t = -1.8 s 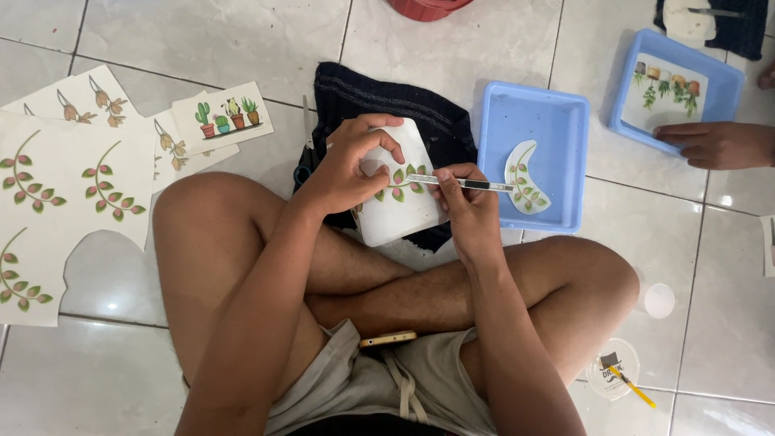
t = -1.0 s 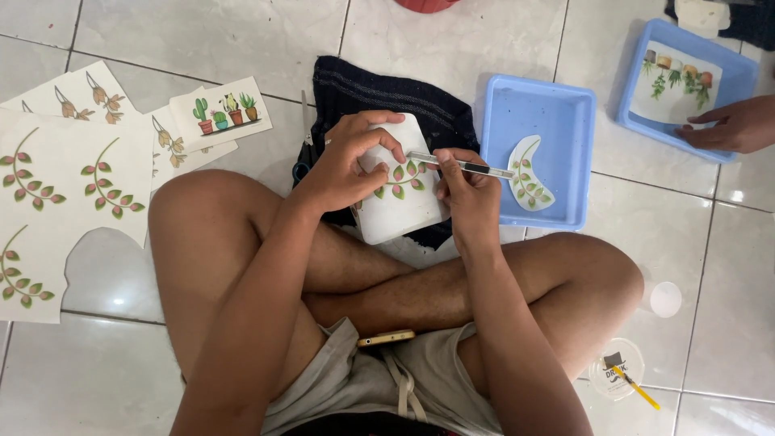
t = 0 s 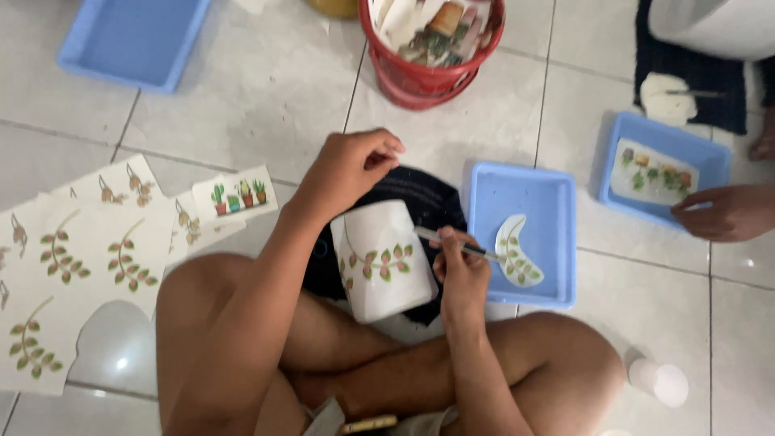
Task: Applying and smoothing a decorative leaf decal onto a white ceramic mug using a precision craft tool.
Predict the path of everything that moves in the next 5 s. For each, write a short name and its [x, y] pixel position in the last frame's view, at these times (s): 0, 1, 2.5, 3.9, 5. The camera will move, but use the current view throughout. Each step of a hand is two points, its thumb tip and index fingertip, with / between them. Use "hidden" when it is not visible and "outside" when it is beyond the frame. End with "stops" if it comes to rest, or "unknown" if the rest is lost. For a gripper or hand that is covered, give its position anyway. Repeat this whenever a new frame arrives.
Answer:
white ceramic mug with leaf decal: [383, 260] [384, 271] [383, 294] [376, 269] [376, 268]
silver and black craft knife: [459, 246] [455, 255] [510, 289] [421, 287] [412, 300]
left hand: [396, 169]/[401, 155] [356, 220]/[361, 230] [392, 263]/[402, 248] [375, 260]/[378, 215] [385, 261]/[376, 217]
right hand: [450, 231]/[440, 237] [465, 244]/[442, 235] [508, 279]/[498, 262] [407, 282]/[399, 265] [402, 291]/[394, 275]

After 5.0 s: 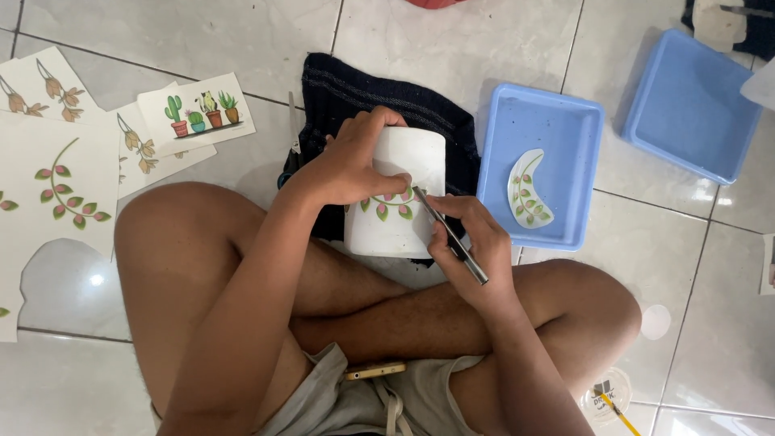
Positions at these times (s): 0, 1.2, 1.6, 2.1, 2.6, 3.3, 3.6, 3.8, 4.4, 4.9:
white ceramic mug with leaf decal: [396, 193] [396, 192] [396, 192] [396, 192] [396, 190] [400, 189] [400, 197] [389, 206] [395, 188] [381, 187]
silver and black craft knife: [452, 236] [441, 243] [441, 244] [434, 247] [431, 249] [469, 233] [475, 226] [480, 226] [467, 211] [438, 187]
left hand: [411, 185]/[398, 130] [412, 180]/[403, 128] [411, 179]/[401, 128] [413, 180]/[402, 127] [412, 179]/[401, 127] [413, 179]/[401, 128] [407, 170]/[387, 144] [382, 136]/[373, 174] [358, 139]/[375, 166] [358, 130]/[367, 112]
right hand: [438, 224]/[431, 206] [432, 228]/[426, 207] [431, 228]/[425, 207] [426, 230]/[425, 211] [423, 232]/[423, 213] [457, 224]/[461, 195] [465, 212]/[466, 191] [470, 211]/[474, 187] [456, 202]/[455, 181] [428, 175]/[421, 162]

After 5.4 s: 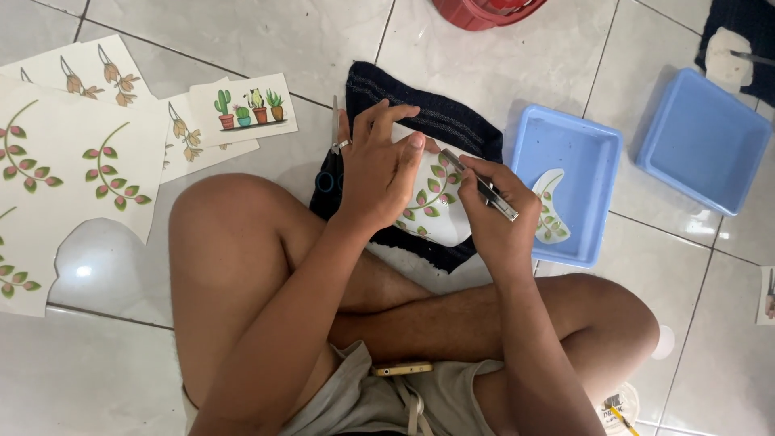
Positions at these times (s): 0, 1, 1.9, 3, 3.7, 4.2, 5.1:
silver and black craft knife: [480, 184] [461, 162] [466, 184] [461, 189] [459, 196] [477, 191] [486, 194]
right hand: [472, 175]/[467, 163] [442, 157]/[453, 153] [450, 177]/[455, 164] [449, 183]/[451, 171] [448, 191]/[452, 176] [466, 194]/[465, 178] [470, 194]/[468, 177]

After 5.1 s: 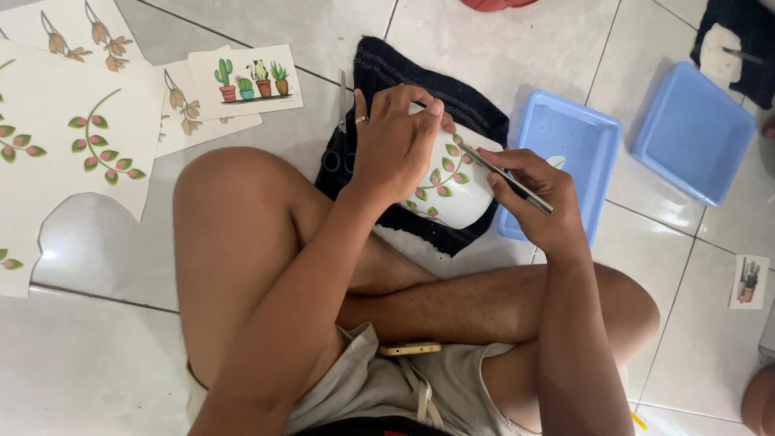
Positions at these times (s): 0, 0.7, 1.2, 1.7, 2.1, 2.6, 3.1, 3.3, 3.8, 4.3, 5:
silver and black craft knife: [505, 178] [501, 186] [498, 192] [499, 193] [500, 187] [496, 178] [499, 177] [493, 172] [503, 167] stops
left hand: [438, 108]/[454, 132] [435, 107]/[456, 131] [434, 108]/[456, 131] [437, 111]/[448, 136] [438, 110]/[448, 138] [436, 111]/[449, 139] [433, 105]/[449, 136] [422, 103]/[457, 119] [445, 144]/[442, 133] [442, 131]/[432, 132] [436, 124]/[434, 126]
right hand: [489, 177]/[487, 160] [491, 183]/[488, 164] [484, 184]/[484, 167] [480, 195]/[488, 172] [483, 185]/[488, 164] [479, 178]/[481, 159] [482, 178]/[482, 158] [474, 172]/[474, 149] [488, 167]/[487, 148] stops

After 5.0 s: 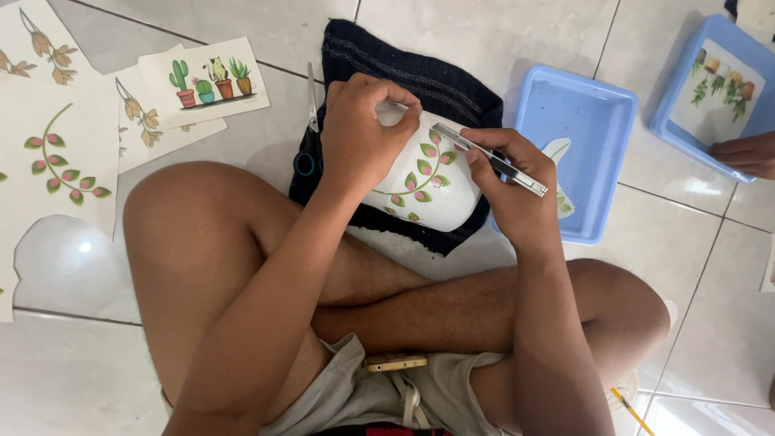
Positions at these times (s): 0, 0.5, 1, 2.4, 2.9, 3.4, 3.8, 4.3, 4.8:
white ceramic mug with leaf decal: [425, 168] [425, 172] [423, 171] [413, 172] [415, 184] [404, 173] stops
silver and black craft knife: [489, 159] [490, 164] [489, 166] [510, 166] [506, 192] [503, 160] [499, 158] stops
left hand: [413, 113]/[412, 115] [413, 113]/[410, 112] [408, 113]/[410, 113] [354, 102]/[353, 96] [367, 111]/[358, 98] [363, 107]/[355, 98] [366, 109]/[360, 101] stops
right hand: [470, 158]/[468, 138] [471, 163]/[468, 143] [467, 166]/[466, 144] [504, 150]/[486, 129] [494, 173]/[484, 164] [473, 165]/[467, 161] [475, 162]/[467, 159] [473, 166]/[466, 162] [468, 164]/[462, 161]

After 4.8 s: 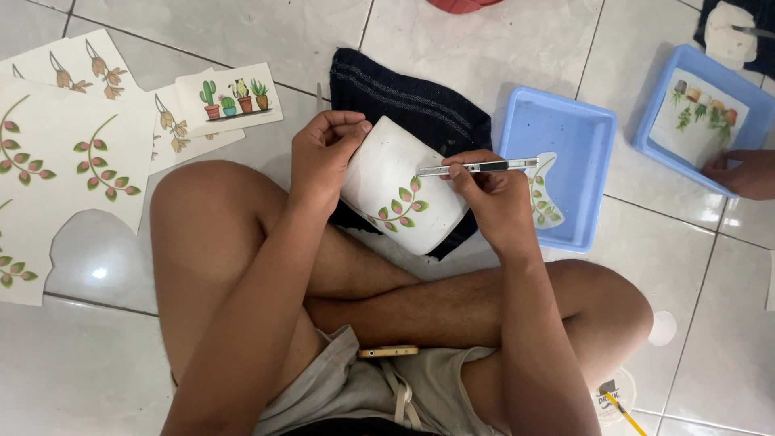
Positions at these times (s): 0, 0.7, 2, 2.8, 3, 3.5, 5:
silver and black craft knife: [477, 167] [479, 165] [485, 165] [482, 160] [487, 163] [491, 162] [499, 159]
left hand: [368, 126]/[362, 121] [367, 127]/[362, 122] [366, 115]/[354, 114] [371, 117]/[359, 102] [372, 116]/[356, 110] [375, 117]/[368, 94] [401, 151]/[408, 160]
right hand: [454, 172]/[449, 170] [458, 166]/[451, 166] [460, 166]/[451, 166] [458, 157]/[451, 153] [464, 160]/[455, 162] [466, 161]/[458, 164] [477, 156]/[466, 157]

